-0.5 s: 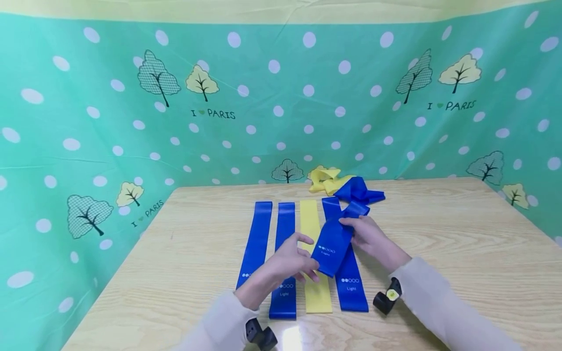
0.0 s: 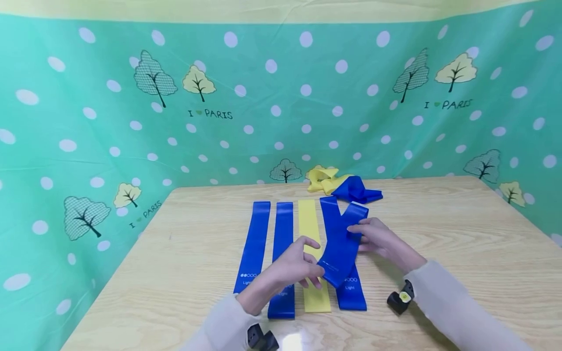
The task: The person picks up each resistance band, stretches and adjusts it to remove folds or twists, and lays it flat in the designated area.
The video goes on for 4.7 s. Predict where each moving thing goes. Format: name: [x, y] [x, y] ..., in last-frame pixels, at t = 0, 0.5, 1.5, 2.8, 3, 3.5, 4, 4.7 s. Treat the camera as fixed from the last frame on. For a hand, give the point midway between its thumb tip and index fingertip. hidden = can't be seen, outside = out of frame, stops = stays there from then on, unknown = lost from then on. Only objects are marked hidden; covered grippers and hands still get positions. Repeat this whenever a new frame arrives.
blue resistance band: [345, 242] [345, 244] [348, 254] [361, 245] [357, 252] [350, 246] [367, 236] [367, 243]
left hand: [321, 260] [322, 261] [329, 275] [355, 309] [352, 318] [353, 305] [380, 292] [383, 305]
right hand: [353, 226] [353, 232] [359, 222] [364, 198] [359, 202] [350, 197] [355, 191] [362, 196]

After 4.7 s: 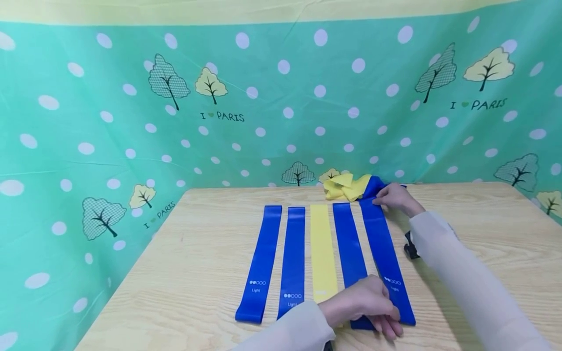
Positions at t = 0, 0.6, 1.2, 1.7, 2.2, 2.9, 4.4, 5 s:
blue resistance band: [384, 253] [383, 254] [382, 254] [383, 254] [386, 260] [392, 273] stops
blue resistance band: [373, 186] [373, 186] [373, 186] [373, 186] [377, 194] [384, 194] [399, 174] [408, 165]
left hand: [400, 324] [384, 327] [370, 334] [394, 327] unknown
right hand: [379, 203] [382, 207] [381, 210] [378, 205] [385, 196] [399, 198] [403, 147] [418, 108]

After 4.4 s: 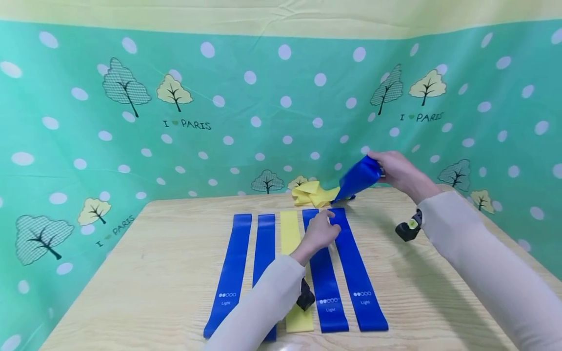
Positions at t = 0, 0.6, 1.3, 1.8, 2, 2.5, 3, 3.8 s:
blue resistance band: [359, 177] [366, 169] [371, 171] [358, 171] [364, 178] [361, 204] [353, 219] [354, 229]
left hand: [334, 221] [336, 207] [363, 224] [346, 213] [354, 228] [355, 237] [348, 235] [348, 259]
right hand: [363, 154] [373, 119] [376, 117] [366, 116] [368, 116] [370, 157] [363, 197] [362, 243]

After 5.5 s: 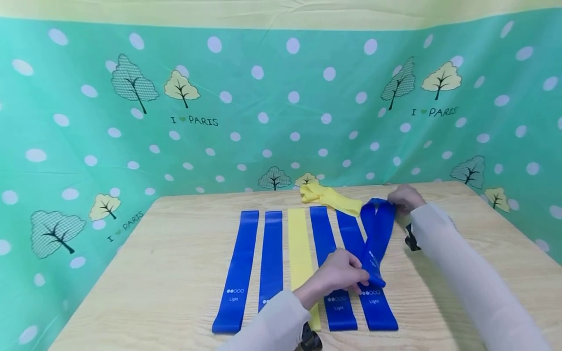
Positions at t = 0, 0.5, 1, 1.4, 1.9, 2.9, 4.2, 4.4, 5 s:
blue resistance band: [378, 237] [380, 237] [373, 235] [371, 227] [388, 237] [389, 254] [389, 260] stops
yellow resistance band: [329, 197] [329, 197] [329, 197] [329, 197] [329, 197] [329, 197] [330, 198] [333, 191] [340, 175]
left hand: [362, 283] [366, 287] [345, 290] [352, 278] [389, 293] [402, 323] [391, 311] [383, 292] [343, 250]
right hand: [395, 202] [382, 196] [404, 182] [388, 179] [387, 184] [376, 202] [354, 194] [354, 180] [356, 138]

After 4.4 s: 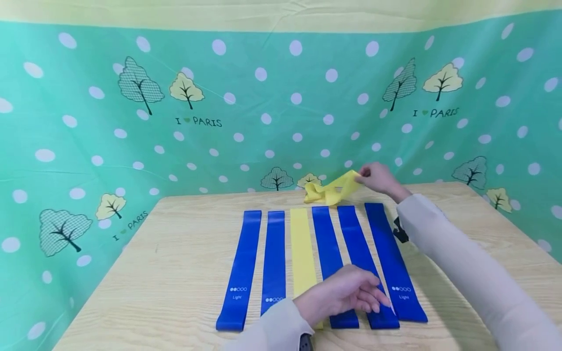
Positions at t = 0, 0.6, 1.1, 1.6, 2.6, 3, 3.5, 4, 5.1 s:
yellow resistance band: [335, 189] [345, 172] [354, 163] [351, 169] [350, 179] [361, 203] [352, 228] [346, 237] [349, 230]
left hand: [384, 290] [345, 249] [338, 243] [330, 220] [350, 216] [353, 238] [349, 252] [339, 252] [334, 236]
right hand: [356, 180] [357, 138] [362, 115] [354, 130] [347, 145] [358, 156] [353, 192] [355, 219] [351, 250]

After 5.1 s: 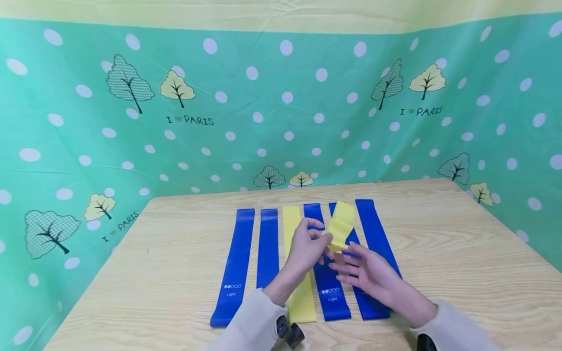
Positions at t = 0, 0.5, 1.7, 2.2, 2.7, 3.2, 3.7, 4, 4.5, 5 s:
yellow resistance band: [341, 225] [340, 225] [355, 242] [360, 239] [380, 238] [407, 243] [408, 248] [408, 250] stops
left hand: [326, 232] [327, 229] [355, 265] [367, 276] [384, 285] [421, 296] [427, 302] [430, 302] [407, 296] [357, 302]
right hand: [343, 245] [337, 247] [347, 206] [349, 191] [370, 185] [390, 191] [394, 199] [392, 193] [365, 189] [329, 199]

